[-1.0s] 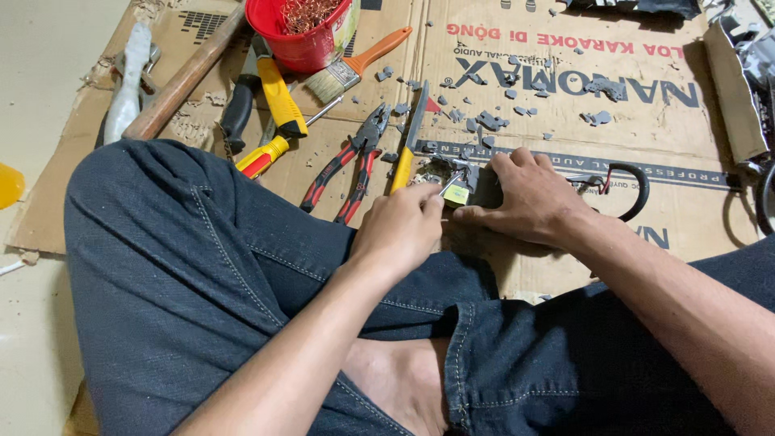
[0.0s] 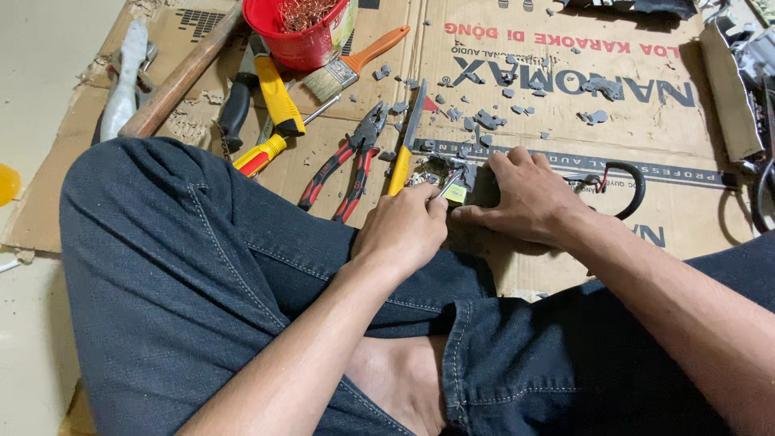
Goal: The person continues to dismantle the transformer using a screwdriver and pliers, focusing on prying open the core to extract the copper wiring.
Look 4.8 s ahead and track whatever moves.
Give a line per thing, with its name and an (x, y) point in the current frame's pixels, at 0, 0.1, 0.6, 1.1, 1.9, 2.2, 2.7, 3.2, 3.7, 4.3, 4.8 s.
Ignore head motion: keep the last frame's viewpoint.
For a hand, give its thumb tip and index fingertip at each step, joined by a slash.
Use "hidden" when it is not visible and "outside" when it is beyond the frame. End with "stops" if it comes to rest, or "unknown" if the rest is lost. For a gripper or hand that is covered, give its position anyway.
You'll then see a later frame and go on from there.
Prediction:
metal-shaft screwdriver: (436, 196) (434, 201) (433, 187) (421, 182) (441, 198) (437, 201) (437, 200) (442, 195) (441, 194) (450, 187) (434, 177)
gray transformer module with circuit board and cable: (480, 185) (480, 185) (496, 140) (478, 162) (470, 182) (470, 175) stops
yellow-handled knife: (407, 142) (407, 142) (407, 142) (389, 156) stops
left hand: (439, 199)/(441, 195) (440, 205)/(440, 195) (440, 197)/(436, 188) (427, 193)/(426, 193) (437, 212)/(445, 215) (431, 215)/(439, 208) (427, 211)/(437, 203) (430, 204)/(439, 201) (432, 209)/(439, 205) (443, 191)/(453, 199) (441, 203)/(442, 192)
right hand: (455, 214)/(491, 175) (454, 213)/(491, 174) (481, 184)/(516, 132) (475, 199)/(489, 136) (476, 221)/(483, 159) (453, 198)/(483, 159) (472, 188)/(502, 153) (475, 217)/(492, 162) (474, 215)/(490, 164) stops

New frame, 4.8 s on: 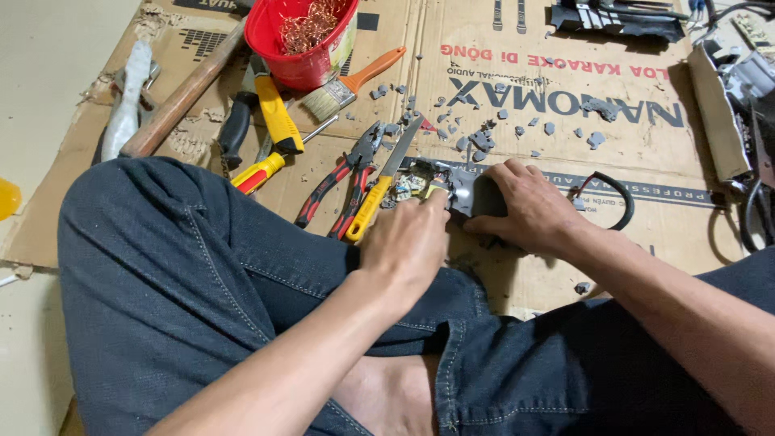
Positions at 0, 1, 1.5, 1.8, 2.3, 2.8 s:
metal-shaft screwdriver: (430, 196) (429, 212) (445, 208) (452, 203) (452, 212) (448, 214)
left hand: (436, 222)/(437, 210) (424, 216)/(432, 222) (436, 216)/(446, 215) (449, 209)/(452, 214) (444, 216)/(446, 219) (442, 225)/(448, 219)
right hand: (466, 228)/(486, 179) (468, 234)/(487, 181) (469, 233)/(491, 185) (472, 227)/(490, 179) (463, 209)/(484, 169) (460, 206)/(472, 168)

